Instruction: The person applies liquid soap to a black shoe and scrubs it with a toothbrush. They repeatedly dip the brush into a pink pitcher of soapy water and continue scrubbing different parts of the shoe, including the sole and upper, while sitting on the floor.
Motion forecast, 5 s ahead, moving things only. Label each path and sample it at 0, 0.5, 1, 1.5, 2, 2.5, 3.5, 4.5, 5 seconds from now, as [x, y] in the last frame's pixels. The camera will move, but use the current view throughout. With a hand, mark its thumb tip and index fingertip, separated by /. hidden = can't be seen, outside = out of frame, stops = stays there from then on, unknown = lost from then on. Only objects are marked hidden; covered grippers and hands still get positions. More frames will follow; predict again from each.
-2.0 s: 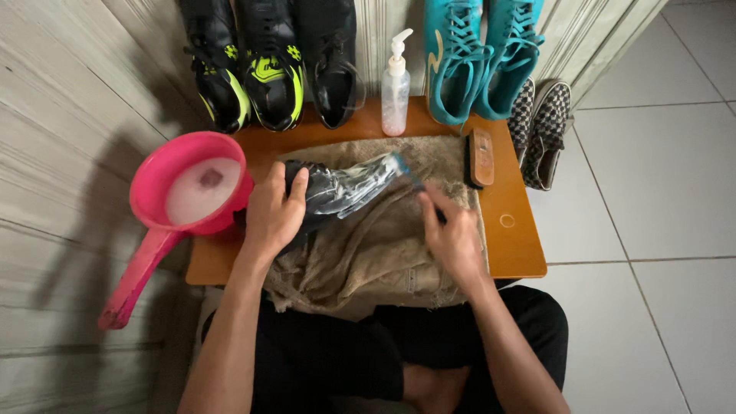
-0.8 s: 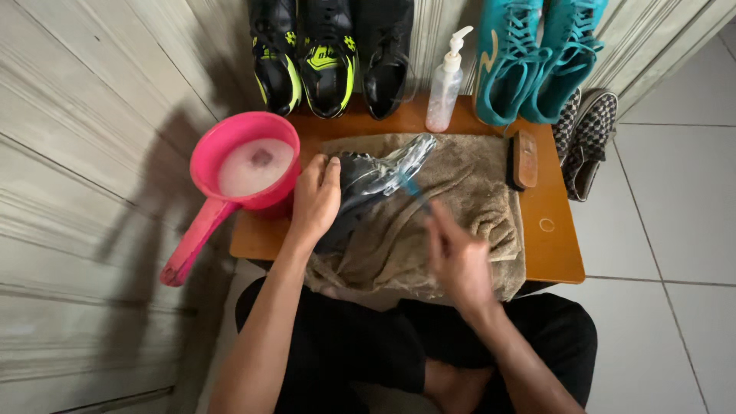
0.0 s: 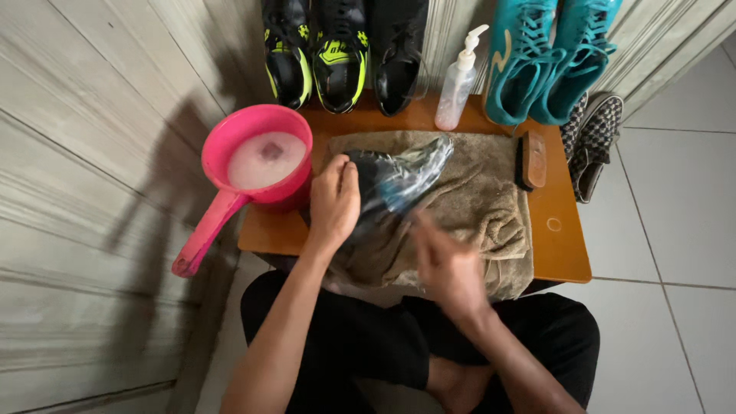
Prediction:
black leather dress shoe: [382, 184] [394, 188] [396, 188] [394, 192] [396, 188] [397, 187] [395, 188] [387, 187] [385, 188]
blue toothbrush: [409, 215] [400, 216] [399, 203] [402, 184] [404, 201] [421, 204] [430, 194] [378, 203] [394, 220]
left hand: [350, 167]/[354, 165] [362, 177]/[368, 184] [357, 176]/[371, 189] [356, 176]/[370, 201] [352, 177]/[366, 195] [372, 180]/[377, 199] [370, 183]/[374, 191] [346, 168]/[360, 172] [361, 173]/[360, 181]
right hand: [424, 229]/[421, 207] [408, 226]/[403, 207] [405, 221]/[399, 198] [410, 203]/[405, 182] [408, 216]/[403, 199] [418, 220]/[415, 204] [431, 210]/[424, 193] [391, 222]/[383, 207] [409, 243]/[403, 227]

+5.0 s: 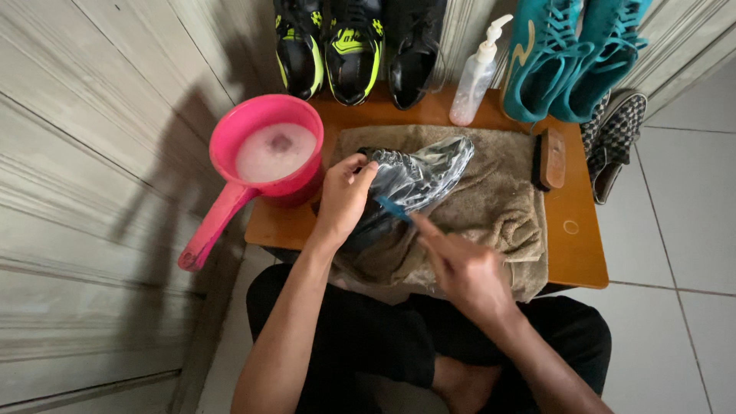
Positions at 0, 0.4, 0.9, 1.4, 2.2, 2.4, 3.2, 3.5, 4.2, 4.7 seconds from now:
black leather dress shoe: [398, 184] [397, 183] [393, 182] [394, 182] [404, 190] [412, 197] [421, 202] [418, 201] [417, 202] [412, 197]
blue toothbrush: [408, 219] [423, 211] [422, 223] [454, 211] [496, 172] [475, 213] [497, 187] [491, 202] [470, 186] [488, 204]
left hand: [374, 168]/[372, 176] [369, 165]/[368, 175] [364, 161]/[366, 172] [364, 162]/[366, 171] [375, 175]/[374, 177] [397, 190]/[395, 195] [411, 205]/[412, 212] [409, 203]/[408, 212] [401, 199]/[402, 208] [385, 183]/[390, 193]
right hand: [423, 242]/[417, 226] [438, 233]/[428, 208] [439, 245]/[427, 229] [464, 238]/[458, 214] [486, 182]/[485, 169] [490, 222]/[488, 203] [494, 200]/[488, 183] [497, 200]/[494, 184] [471, 197]/[464, 186] [483, 219]/[472, 201]

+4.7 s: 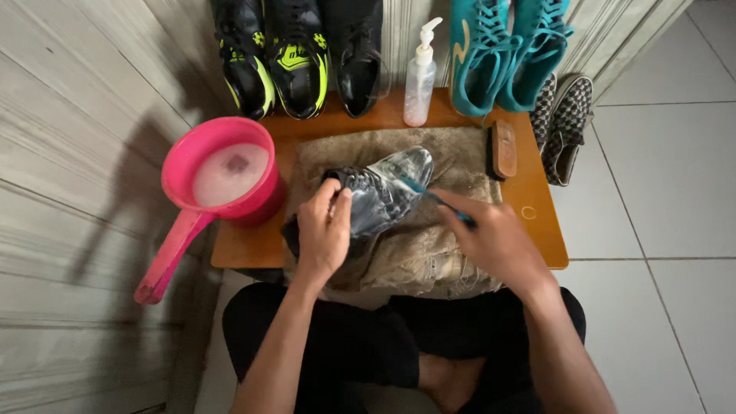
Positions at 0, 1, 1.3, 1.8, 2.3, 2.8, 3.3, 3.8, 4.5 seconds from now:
black leather dress shoe: [369, 201] [388, 185] [397, 195] [386, 183] [378, 184] [379, 183] [380, 180] stops
blue toothbrush: [437, 200] [430, 217] [452, 219] [389, 222] [362, 211] [348, 219] [346, 223] [370, 215] [390, 216]
left hand: [340, 191]/[347, 200] [366, 177]/[370, 189] [386, 212]/[378, 217] [320, 198]/[319, 199] [307, 198]/[319, 199] [303, 196]/[321, 198] [302, 194]/[320, 193] [298, 193]/[315, 185] [298, 193]/[313, 184]
right hand: [433, 215]/[422, 199] [438, 241]/[429, 217] [460, 241]/[452, 217] [406, 249]/[388, 228] [386, 232]/[369, 217] [368, 235]/[355, 224] [364, 244]/[349, 229] [402, 227]/[384, 200] [410, 240]/[397, 216]

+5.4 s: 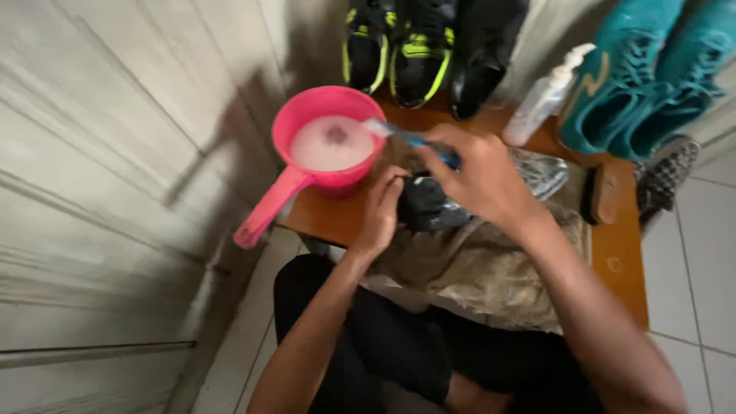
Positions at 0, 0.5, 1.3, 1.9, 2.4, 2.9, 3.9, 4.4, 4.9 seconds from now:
black leather dress shoe: [466, 195] [470, 182] [473, 188] [470, 184] stops
blue toothbrush: [412, 139] [354, 120] [352, 121] [509, 203] [488, 225] [487, 230] [443, 211] [449, 205] [450, 235]
left hand: [399, 178]/[412, 174] [394, 175]/[410, 174] [393, 174]/[407, 171] [397, 179]/[409, 179] [394, 182]/[404, 185] [396, 180]/[397, 196] stops
right hand: [424, 146]/[431, 129] [358, 122]/[367, 119] [352, 123]/[358, 110] [512, 219]/[505, 217] [484, 259]/[484, 232] [488, 264]/[483, 242] [443, 237]/[433, 218] [449, 231]/[441, 216] [464, 258]/[455, 243]

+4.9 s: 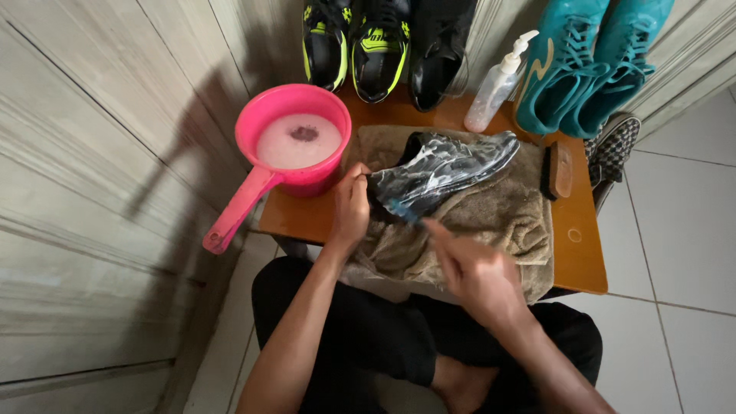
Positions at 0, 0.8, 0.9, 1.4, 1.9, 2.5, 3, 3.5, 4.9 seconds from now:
blue toothbrush: [422, 222] [446, 224] [461, 213] [452, 182] [469, 149] [481, 205] [465, 204] [412, 199] [431, 230]
right hand: [436, 243]/[427, 229] [452, 252]/[444, 238] [467, 241]/[462, 223] [456, 206]/[448, 205] [476, 159]/[466, 153] [484, 235]/[480, 218] [458, 229]/[455, 215] [427, 216]/[419, 197] [443, 252]/[434, 238]

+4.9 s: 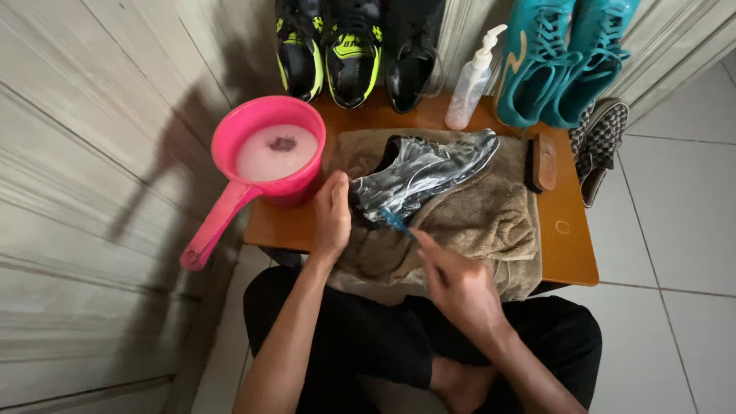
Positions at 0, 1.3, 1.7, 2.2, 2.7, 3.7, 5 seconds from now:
black leather dress shoe: [420, 174] [460, 196] [449, 197] [437, 224] [467, 202] [443, 179] [449, 171]
blue toothbrush: [409, 232] [509, 230] [515, 213] [569, 240] [492, 262] [430, 219] [392, 211]
left hand: [342, 180]/[352, 195] [414, 204]/[416, 198] [451, 175]/[423, 177] [451, 193]/[451, 202] [434, 199]/[482, 176] [387, 224]/[369, 190] [385, 206]/[368, 201]
right hand: [423, 254]/[413, 241] [518, 249]/[516, 224] [507, 233]/[505, 216] [573, 270]/[573, 245] [501, 287]/[503, 258] [444, 248]/[440, 220] [408, 233]/[398, 218]

